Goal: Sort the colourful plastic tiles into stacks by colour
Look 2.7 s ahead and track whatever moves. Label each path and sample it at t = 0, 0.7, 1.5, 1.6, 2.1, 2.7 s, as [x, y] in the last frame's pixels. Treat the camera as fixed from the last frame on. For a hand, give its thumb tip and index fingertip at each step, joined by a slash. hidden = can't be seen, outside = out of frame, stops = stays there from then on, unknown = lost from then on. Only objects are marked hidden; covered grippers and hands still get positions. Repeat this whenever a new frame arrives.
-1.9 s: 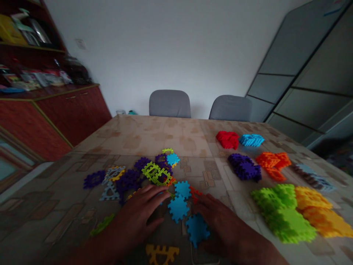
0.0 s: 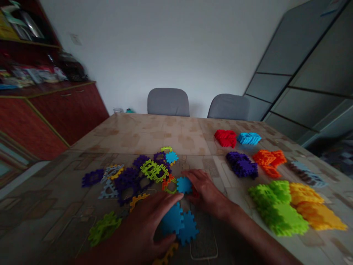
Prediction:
solid blue square tile: [184, 185] [186, 221] [186, 226] [186, 226] hidden hidden
solid blue square tile: [172, 157] [172, 157] [173, 155] [175, 162] [186, 224] [187, 226]
left hand: [164, 230]/[181, 196] [154, 172]/[158, 161] [176, 159]/[178, 148] [175, 171]/[181, 153] [181, 244]/[193, 199] [174, 234]/[180, 223]
right hand: [188, 196]/[179, 175] [199, 233]/[186, 195] [202, 237]/[188, 196] [206, 214]/[196, 188] [208, 202]/[198, 188] [195, 260]/[181, 209]

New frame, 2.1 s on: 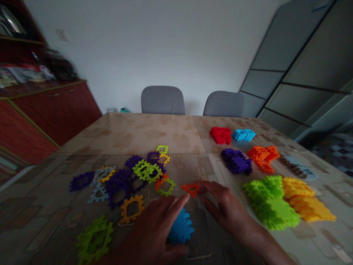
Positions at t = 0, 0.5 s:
left hand: [175, 245]/[187, 199] [168, 235]/[173, 224]
right hand: [202, 200]/[192, 187] [189, 260]/[175, 209]

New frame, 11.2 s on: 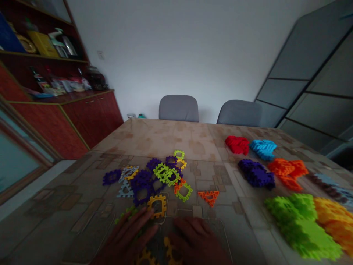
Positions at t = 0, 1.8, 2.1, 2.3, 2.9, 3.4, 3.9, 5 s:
green square frame tile: [183, 191] [209, 219] [210, 217] [215, 213] [218, 213] [209, 236] [214, 230] [214, 230]
green square frame tile: hidden hidden [201, 251] [200, 249] [205, 244] hidden hidden hidden
green arch cutout tile: [127, 217] [127, 217] [127, 217] [127, 217] [127, 217] [127, 217] [127, 217] [134, 219]
yellow triangle tile: [170, 250] [190, 214] stops
right hand: [174, 251]/[167, 237] [213, 248]/[201, 201] [211, 234]/[202, 205] [216, 228]/[214, 210] [216, 226]/[216, 210] [205, 263]/[203, 233] outside/[200, 232] [218, 247]/[209, 215]

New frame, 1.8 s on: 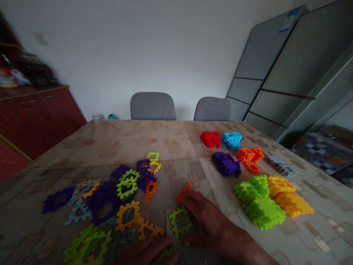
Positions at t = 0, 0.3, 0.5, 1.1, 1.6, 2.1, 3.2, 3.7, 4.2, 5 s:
green square frame tile: [180, 222] [181, 220] [186, 214] [187, 214] [173, 245] [176, 238] [176, 238] [176, 238] hidden hidden
green square frame tile: hidden [173, 259] [172, 257] [176, 250] hidden hidden hidden hidden hidden hidden
green arch cutout tile: [93, 247] [93, 247] [93, 247] [93, 247] [93, 247] [93, 247] [92, 246] [120, 243] [124, 246] [139, 234]
right hand: [187, 249]/[175, 203] [186, 235]/[176, 207] [190, 227]/[188, 208] [191, 224]/[191, 208] outside/[177, 237] outside/[175, 236] [191, 247]/[183, 216] [189, 258]/[183, 224] [190, 261]/[190, 224] [182, 264]/[179, 225]

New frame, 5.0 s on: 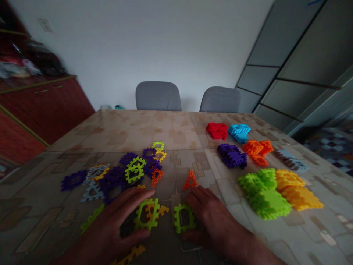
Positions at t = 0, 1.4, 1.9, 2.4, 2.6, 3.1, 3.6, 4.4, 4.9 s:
green arch cutout tile: [147, 214] [185, 221] [185, 217] stops
right hand: [185, 243]/[184, 209] [188, 250]/[178, 216] [191, 238]/[182, 209] [185, 240]/[181, 199] [205, 234]/[183, 202] [205, 228]/[177, 211] [197, 235]/[183, 208] [181, 244]/[181, 207] [188, 239]/[184, 211]

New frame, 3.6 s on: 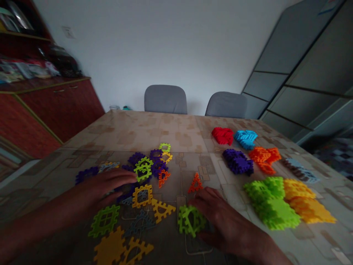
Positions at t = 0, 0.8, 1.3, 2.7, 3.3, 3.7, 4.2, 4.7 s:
green cutout square tile: [143, 168] [145, 166] [144, 165] [191, 218] stops
green square frame tile: [143, 174] [143, 174] [143, 174] [143, 174] [142, 164] [138, 161] [177, 195] [184, 203]
right hand: [201, 239]/[188, 211] [186, 247]/[186, 210] [192, 243]/[189, 214] [215, 194]/[207, 195] [197, 241]/[185, 209] [196, 242]/[185, 201] [201, 201]/[195, 199] [204, 200]/[199, 198]

